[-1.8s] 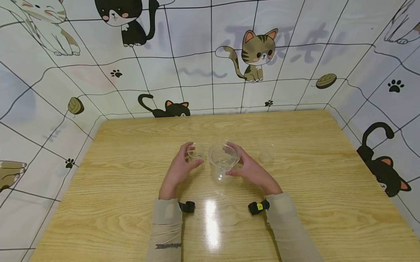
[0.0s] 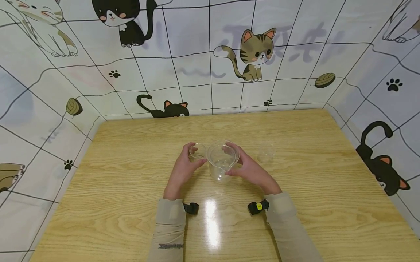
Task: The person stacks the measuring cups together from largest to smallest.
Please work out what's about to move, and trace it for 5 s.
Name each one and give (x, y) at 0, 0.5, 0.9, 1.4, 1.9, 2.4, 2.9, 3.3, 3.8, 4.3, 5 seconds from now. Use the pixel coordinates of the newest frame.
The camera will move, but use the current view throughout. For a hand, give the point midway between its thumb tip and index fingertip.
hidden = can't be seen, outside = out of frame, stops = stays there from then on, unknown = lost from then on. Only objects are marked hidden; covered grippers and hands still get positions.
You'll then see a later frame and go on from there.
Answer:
small clear plastic measuring cup: (199, 154) (198, 155) (198, 155) (198, 156) (197, 154) (196, 152) (196, 149) (196, 147) (196, 145) (196, 144) (199, 143)
left hand: (204, 151) (203, 152) (202, 152) (203, 150) (201, 147) (200, 146) (199, 144) (199, 142) (200, 140) (199, 139) (203, 140)

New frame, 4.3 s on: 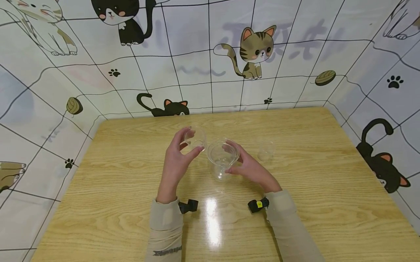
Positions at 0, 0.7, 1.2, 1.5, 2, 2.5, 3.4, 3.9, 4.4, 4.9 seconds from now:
small clear plastic measuring cup: (196, 142) (199, 141) (203, 142) (205, 143) (208, 144) (211, 145) (216, 147) stops
left hand: (199, 138) (203, 138) (206, 138) (208, 139) (211, 141) (214, 141) (219, 145) stops

